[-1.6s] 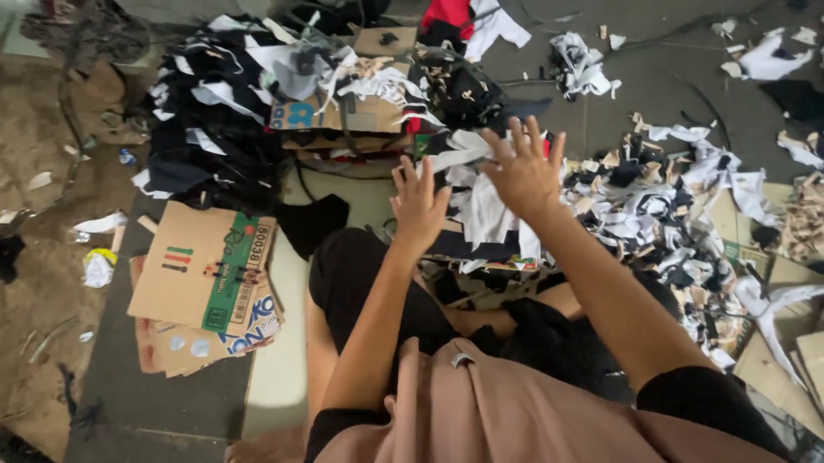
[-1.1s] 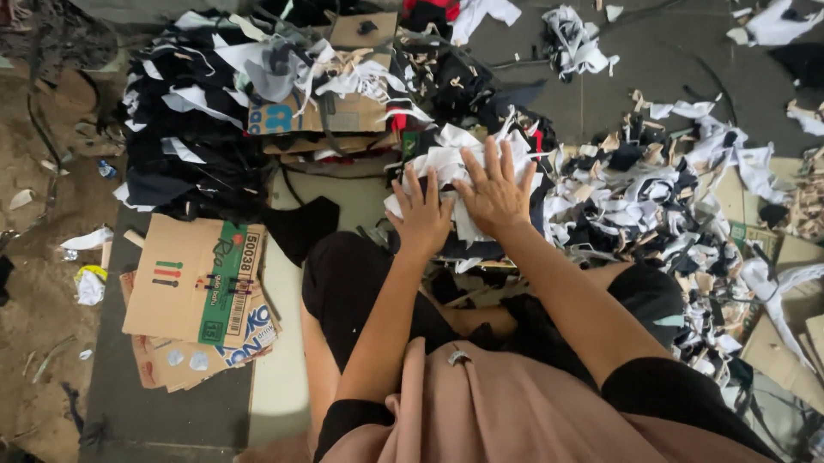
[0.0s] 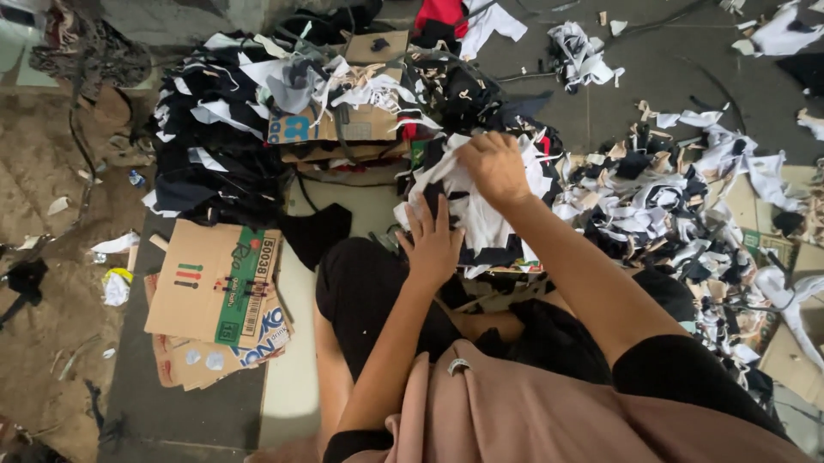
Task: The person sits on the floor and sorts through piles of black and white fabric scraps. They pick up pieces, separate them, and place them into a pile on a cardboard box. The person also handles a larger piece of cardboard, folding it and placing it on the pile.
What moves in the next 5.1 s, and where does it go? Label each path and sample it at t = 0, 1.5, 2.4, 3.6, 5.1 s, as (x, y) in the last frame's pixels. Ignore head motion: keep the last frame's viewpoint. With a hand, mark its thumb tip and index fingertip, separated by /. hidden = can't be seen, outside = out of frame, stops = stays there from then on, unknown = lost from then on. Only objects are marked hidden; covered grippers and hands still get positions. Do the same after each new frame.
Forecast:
forked black fabric scrap: hidden hidden (594, 239) (452, 210) (462, 198)
left hand: (463, 230)/(442, 197) (515, 251)/(495, 218) (586, 237)/(568, 226) (439, 241)/(445, 195) (456, 226)/(440, 196)
right hand: (456, 161)/(457, 162) (499, 252)/(501, 221) (594, 232)/(601, 227) (457, 193)/(452, 188) (444, 213)/(445, 184)

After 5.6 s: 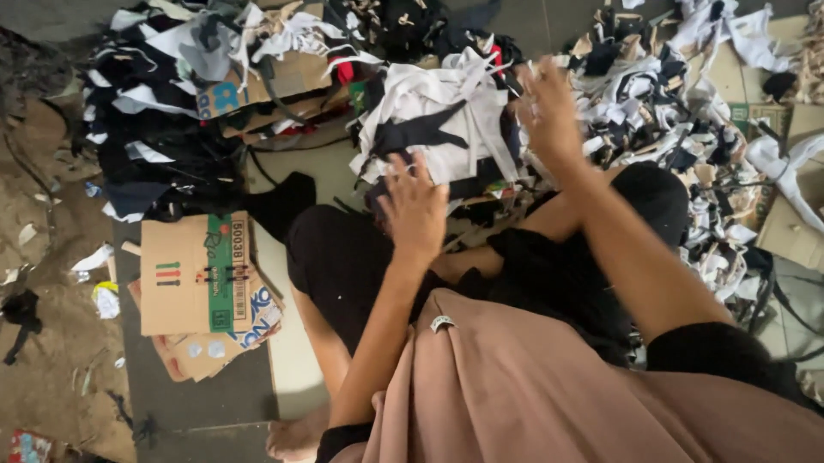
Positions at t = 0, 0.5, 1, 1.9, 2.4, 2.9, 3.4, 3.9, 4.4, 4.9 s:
small white fabric scrap: hidden (541, 162) (555, 169) (382, 173) hidden hidden hidden hidden hidden hidden
left hand: (442, 182)/(417, 152) (578, 219)/(561, 184) (557, 182)/(556, 141) (379, 177)/(367, 170) (377, 209)/(366, 206) (373, 218)/(376, 207) (373, 216)/(375, 205) (359, 212)/(369, 199) (370, 207)/(375, 198) (373, 197)/(350, 175)
right hand: (518, 102)/(522, 65) (552, 155)/(562, 153) (557, 173)/(552, 163) (493, 172)/(498, 132) (384, 114)/(362, 96) (384, 92)/(380, 86) (437, 78)/(436, 65) (418, 79)/(425, 41) (407, 139)/(414, 96) (399, 209)/(385, 177)

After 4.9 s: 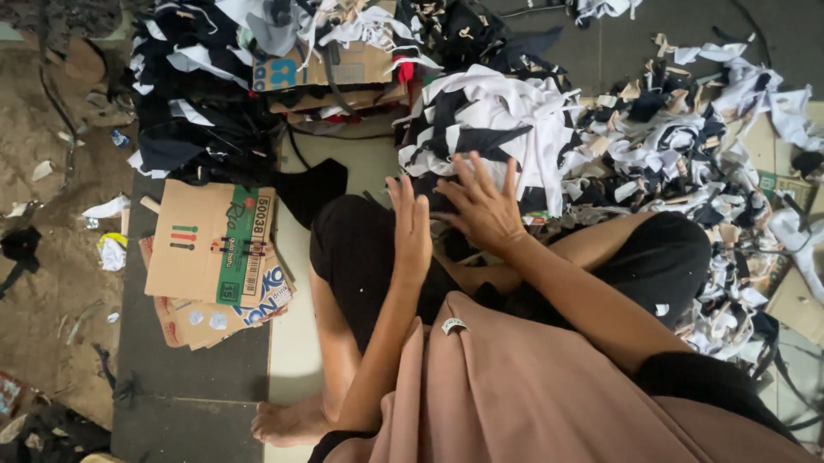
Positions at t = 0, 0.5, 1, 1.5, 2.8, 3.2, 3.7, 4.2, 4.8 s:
white and beige fabric scrap: hidden hidden hidden hidden hidden (619, 170) (511, 105) (508, 102) (500, 111)
left hand: (424, 200)/(404, 173) (467, 171)/(445, 137) (470, 186)/(450, 156) (500, 135)/(485, 99) (603, 185)/(611, 155) (620, 181)/(632, 136) (494, 131)/(499, 91) (461, 142)/(474, 132) (441, 187)/(435, 166)
right hand: (443, 215)/(437, 182) (459, 172)/(455, 135) (464, 181)/(458, 152) (514, 117)/(538, 80) (618, 151)/(621, 147) (628, 156)/(632, 156) (537, 121)/(544, 111) (549, 103)/(539, 109) (464, 172)/(465, 162)

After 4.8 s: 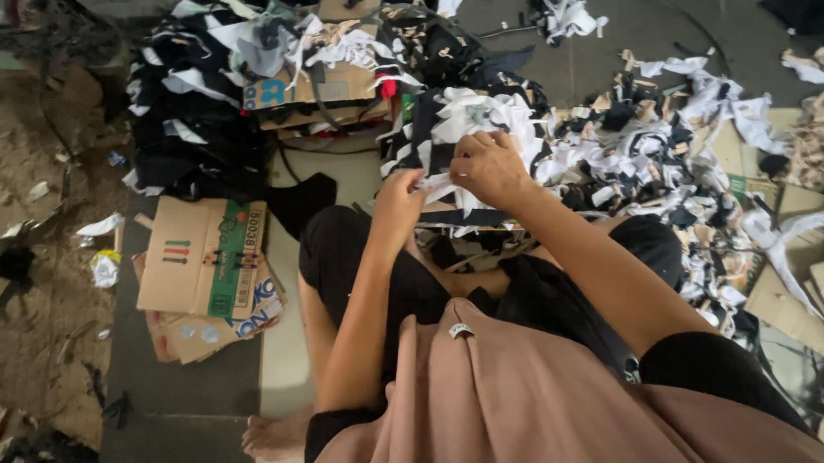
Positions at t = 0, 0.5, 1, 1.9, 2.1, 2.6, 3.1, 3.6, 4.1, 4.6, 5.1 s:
wide white fabric strip: (438, 186) (452, 188) (446, 208) (452, 195) stops
narrow white fabric strip: hidden hidden hidden hidden (583, 163) (605, 182) (537, 192) (414, 185) (448, 170) (445, 178) (445, 178)
left hand: (432, 191)/(426, 173) (419, 187)/(420, 176) (440, 206)/(445, 186) (451, 186)/(448, 158) (520, 200)/(521, 178) (548, 186)/(542, 167) (510, 210)/(520, 189) (436, 204)/(435, 205) (402, 176)/(401, 145) (408, 186)/(387, 154) (578, 165)/(576, 124)
right hand: (454, 179)/(455, 169) (483, 197)/(487, 193) (465, 218)/(459, 160) (584, 177)/(587, 170) (585, 170)/(592, 172) (619, 172)/(613, 175) (577, 188)/(577, 176) (425, 167)/(397, 165) (499, 167)/(487, 159) (471, 189)/(460, 159) (560, 174)/(564, 146)

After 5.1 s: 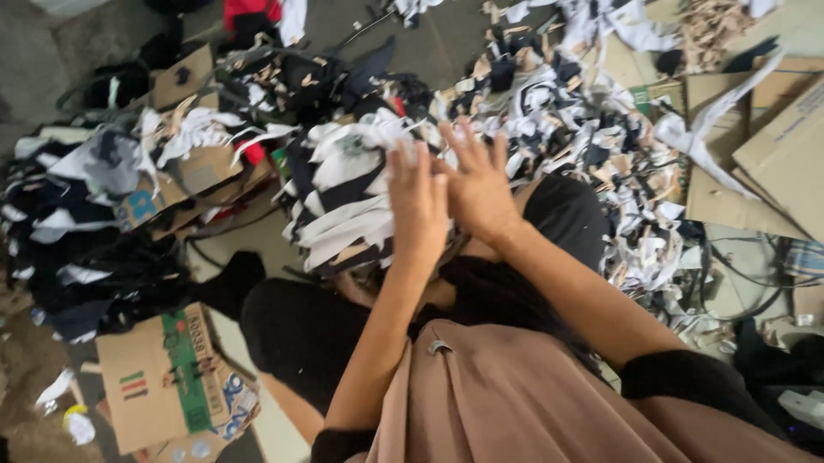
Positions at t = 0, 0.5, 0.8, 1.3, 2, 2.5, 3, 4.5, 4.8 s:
tapered white fabric strip: hidden hidden (541, 106) (539, 156) (515, 162) (377, 209) (288, 226) (341, 218) (341, 218)
left hand: (444, 174)/(422, 138) (513, 153)/(499, 130) (501, 147)/(487, 127) (456, 163)/(447, 136) (492, 176)/(482, 146) (378, 239)/(369, 201) (256, 236)/(235, 213) (469, 213)/(463, 183) (488, 205)/(476, 166)
right hand: (436, 185)/(426, 158) (535, 105)/(532, 83) (531, 132)/(527, 119) (540, 147)/(538, 139) (505, 136)/(504, 136) (365, 240)/(380, 242) (308, 238)/(294, 221) (510, 160)/(518, 155) (527, 169)/(538, 161)

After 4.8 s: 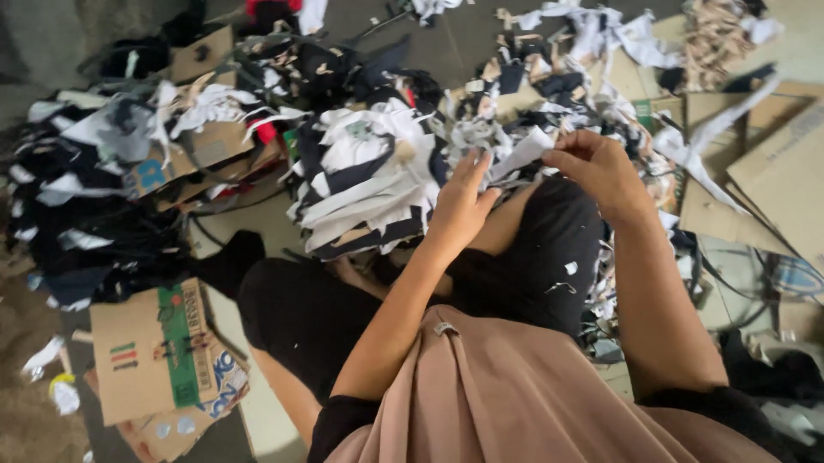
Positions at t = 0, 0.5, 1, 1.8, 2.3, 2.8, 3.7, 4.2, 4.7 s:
long white fabric strip: (521, 154) (614, 144) (564, 138) (504, 143) (523, 140) (510, 173) (402, 157) stops
left hand: (499, 192)/(490, 153) (542, 187)/(538, 128) (544, 185)/(550, 199) (472, 169)/(493, 140) (486, 197)/(505, 148) (509, 204)/(498, 128) (420, 231)/(433, 217) (409, 248)/(408, 230) (466, 222)/(470, 207)
right hand: (540, 158)/(551, 152) (654, 163)/(648, 158) (653, 115)/(659, 115) (503, 146)/(514, 142) (531, 93)/(546, 76) (502, 164)/(486, 106) (361, 85)/(350, 61) (351, 67)/(341, 57) (525, 135)/(519, 125)

